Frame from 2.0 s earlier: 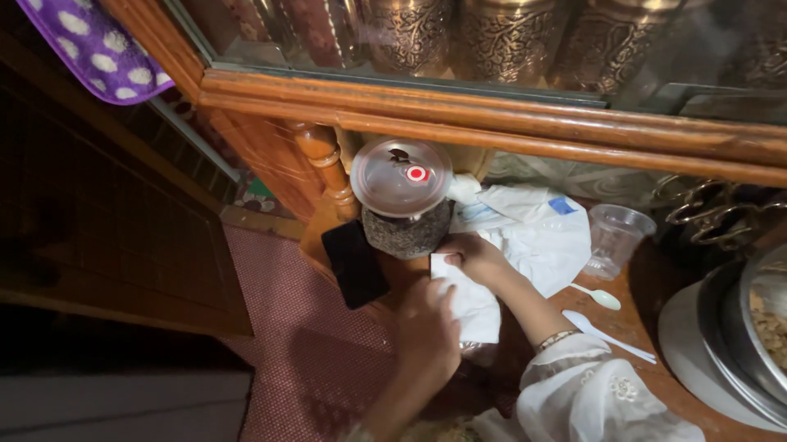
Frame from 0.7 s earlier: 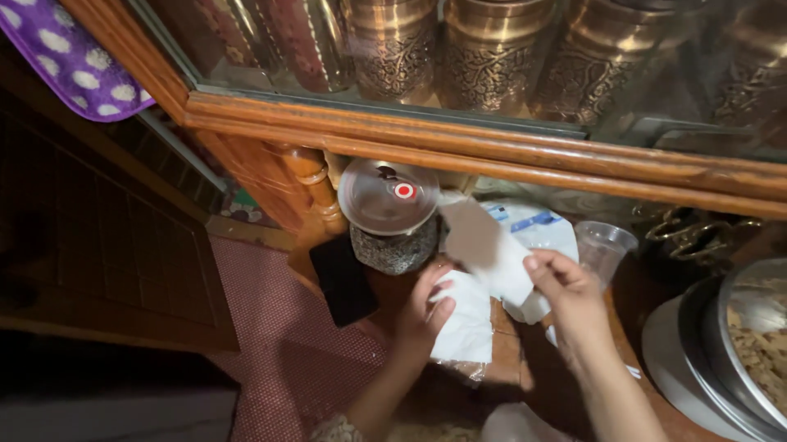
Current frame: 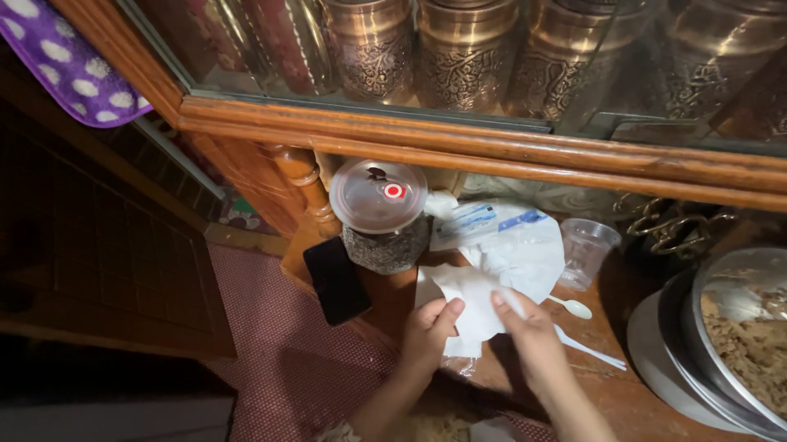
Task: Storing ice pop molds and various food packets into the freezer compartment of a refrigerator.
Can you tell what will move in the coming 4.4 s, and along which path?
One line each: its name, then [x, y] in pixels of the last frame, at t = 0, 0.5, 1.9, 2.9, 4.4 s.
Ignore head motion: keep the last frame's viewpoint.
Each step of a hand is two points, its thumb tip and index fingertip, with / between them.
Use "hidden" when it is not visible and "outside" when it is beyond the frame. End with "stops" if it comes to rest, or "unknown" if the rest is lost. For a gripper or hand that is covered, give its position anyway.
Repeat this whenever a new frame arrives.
white paper napkin: [467, 298] [470, 318] [464, 296] [456, 336] hidden
white paper napkin: [441, 204] [441, 204] [457, 204] [479, 297] [472, 304]
left hand: [460, 304]/[467, 316] [440, 318]/[442, 325] [461, 356]/[465, 306] [451, 295]/[442, 277] [466, 268]/[466, 265]
right hand: [492, 302]/[487, 290] [495, 305]/[492, 292] [461, 208]/[474, 213] [515, 318]/[513, 320] [480, 336]/[481, 332]

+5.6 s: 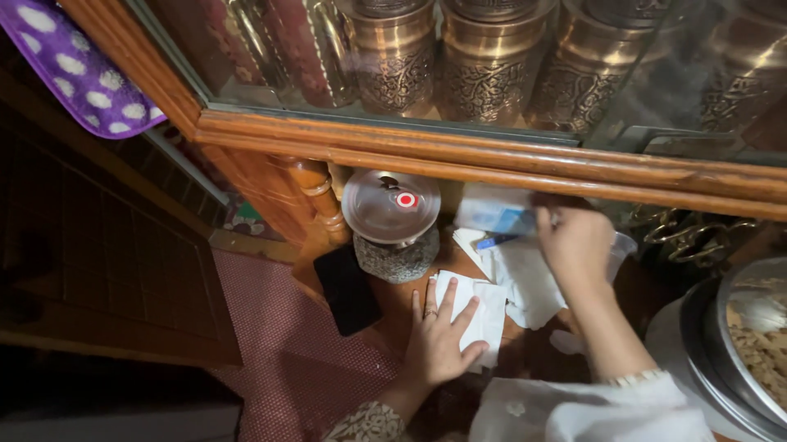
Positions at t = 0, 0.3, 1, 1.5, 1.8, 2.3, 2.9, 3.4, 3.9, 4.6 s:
white plastic bag: [529, 280] [529, 280] [529, 280] [529, 280] [529, 280] [604, 262] [624, 268] [694, 358] stops
clear packet with blue label: [498, 211] [507, 280] [464, 331] [460, 331] [480, 338] [480, 338] [480, 338] [480, 338] [482, 328] [482, 338]
white paper napkin: [477, 314] [459, 319] hidden hidden hidden hidden hidden hidden hidden hidden
white paper napkin: hidden hidden hidden hidden [510, 280] [518, 269] [477, 238] [502, 264] [566, 257] [550, 295]
left hand: [486, 347]/[475, 299] [473, 330]/[465, 292] [441, 320]/[429, 312] [444, 319]/[424, 287] [478, 286]/[493, 265] [470, 257]/[475, 251] [453, 242]/[451, 239] [471, 257]/[483, 247] [464, 333]/[432, 291] [460, 331]/[451, 309]
right hand: [535, 210]/[545, 216] [540, 285]/[539, 267] [485, 347]/[496, 326] [493, 324]/[514, 315] [520, 286]/[518, 258] [582, 247]/[579, 233] [622, 238]/[629, 231] [521, 266]/[538, 237] [586, 269]/[578, 267] [567, 307]/[556, 300]

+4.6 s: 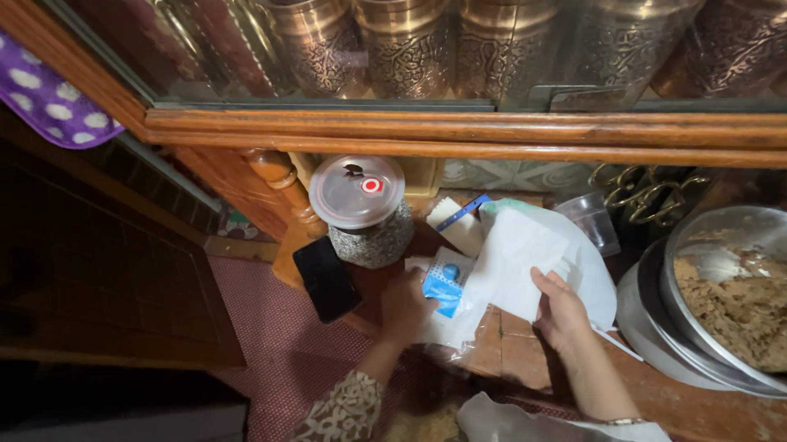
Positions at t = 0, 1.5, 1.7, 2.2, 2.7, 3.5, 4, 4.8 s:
white plastic bag: [578, 264] [578, 264] [525, 238] [541, 245] [547, 262] [550, 244] [535, 267] [566, 276]
clear packet with blue label: [450, 300] [416, 298] [429, 280] stops
large white paper napkins: hidden hidden hidden hidden hidden hidden [503, 277] [468, 237]
left hand: [438, 302]/[428, 281] [403, 315]/[394, 308] [403, 314]/[376, 302] [506, 301]/[472, 241] [482, 270]/[474, 268] [475, 243]/[475, 241] [451, 250]/[450, 249] [441, 258]/[474, 249]
right hand: [535, 271]/[527, 266] [488, 291]/[496, 282] [512, 274]/[530, 258] [605, 210]/[591, 207] [581, 254]/[612, 235] [551, 260]/[559, 256] [509, 292]/[514, 274] [509, 296]/[502, 259]

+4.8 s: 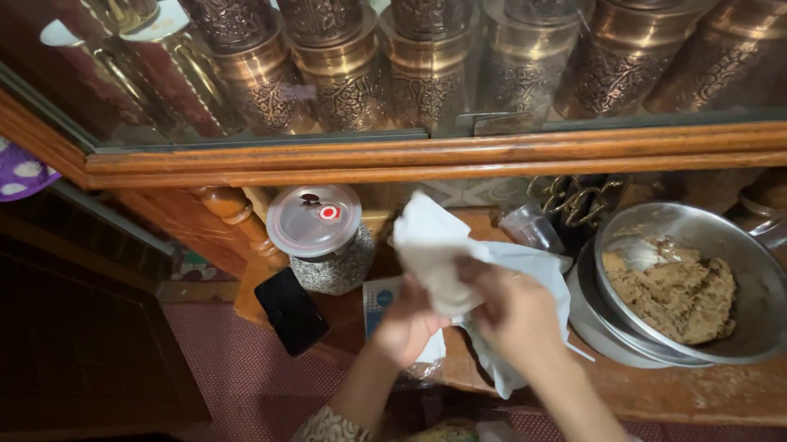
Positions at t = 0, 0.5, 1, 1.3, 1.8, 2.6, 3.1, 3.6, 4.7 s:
white plastic bag: [531, 282] [522, 291] [504, 351] stops
clear packet with blue label: [393, 317] [393, 317] [393, 317] [393, 317] [393, 317] [393, 317] [393, 317] [393, 317] [397, 334]
large white paper napkins: [437, 252] [425, 260] [429, 262] [423, 261] [411, 266] [406, 247] [485, 270] [482, 278] [517, 277]
wooden sticks bundled with white wrapper: hidden hidden [487, 296] [499, 303] [468, 303] [777, 406] [728, 341] [771, 359] [771, 359]
left hand: [413, 275]/[444, 262] [406, 273]/[415, 263] [407, 276]/[416, 266] [400, 274]/[412, 263] [392, 281]/[400, 269] [390, 264]/[387, 253] [466, 287]/[461, 276] [464, 297]/[466, 283] [406, 326]/[371, 286]
right hand: [480, 307]/[471, 271] [502, 328]/[501, 313] [494, 314]/[504, 284] [499, 310]/[506, 303] [470, 320]/[478, 308] [733, 393]/[721, 378] [716, 339]/[720, 335] [620, 334]/[636, 307] [502, 270]/[477, 278]

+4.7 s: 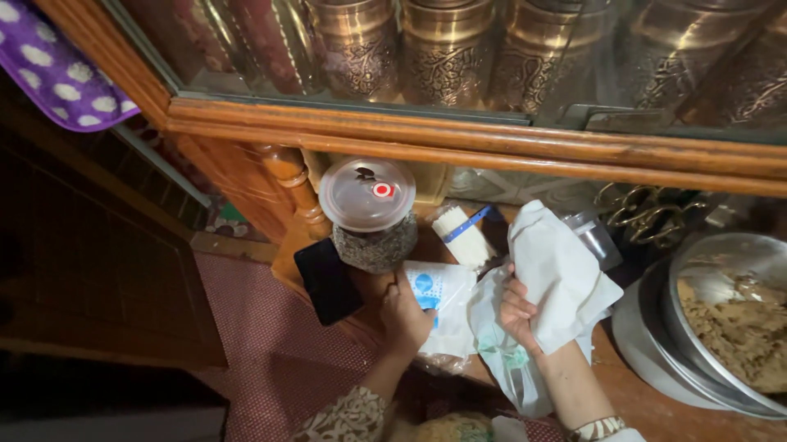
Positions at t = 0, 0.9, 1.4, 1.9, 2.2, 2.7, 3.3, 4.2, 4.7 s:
white plastic bag: [507, 344] [507, 344] [507, 344] [507, 344] [522, 308] [545, 302] [547, 295] [569, 252] [517, 274]
clear packet with blue label: [440, 307] [439, 310] [418, 296] [477, 291] [623, 327] [608, 396] [589, 338] [550, 240] hidden
large white paper napkins: [557, 273] [563, 274] [477, 300] [518, 286] [571, 307] [584, 388] [573, 335] hidden hidden
left hand: [435, 311]/[404, 268] [430, 310]/[427, 290] [403, 312]/[406, 285] [476, 303]/[456, 262] [498, 313]/[494, 283] [514, 307]/[509, 295] [478, 297]/[497, 284] [555, 353]/[520, 329] [509, 325]/[504, 321]
right hand: [541, 265]/[515, 270] [541, 273]/[525, 275] [502, 263]/[507, 263] [513, 288]/[504, 269] [618, 327]/[616, 302] [569, 423]/[557, 397] [601, 347]/[591, 333] [548, 262]/[559, 252] [541, 266]/[521, 250]

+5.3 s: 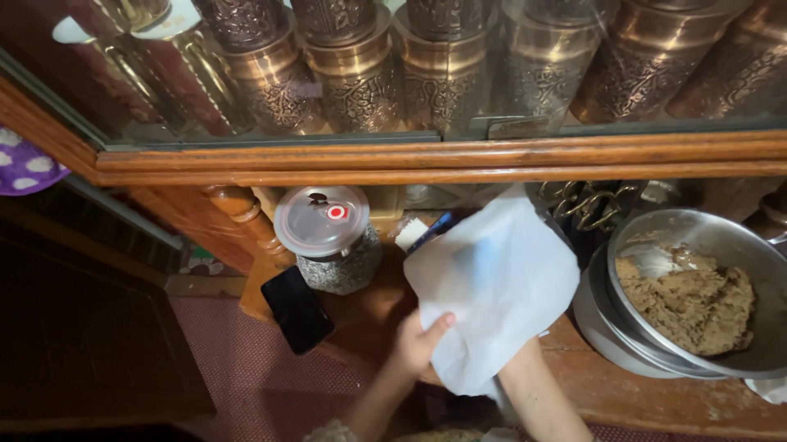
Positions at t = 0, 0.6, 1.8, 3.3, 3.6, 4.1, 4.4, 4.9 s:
white plastic bag: [492, 289] [448, 308] [476, 296] [471, 270] [472, 260] [433, 308] [438, 316] [480, 351]
left hand: [448, 319]/[453, 313] [410, 301]/[389, 270] [448, 305]/[421, 262] [447, 249]/[437, 243] [453, 270]/[462, 262] [415, 342]/[394, 271] [425, 329]/[421, 300] [436, 343]/[436, 316]
right hand: [516, 271]/[494, 257] [451, 295]/[443, 274] [546, 245]/[548, 236] [477, 323]/[483, 321] [481, 299]/[493, 270] [452, 324]/[456, 292] [450, 304]/[455, 281] [450, 316]/[440, 317]

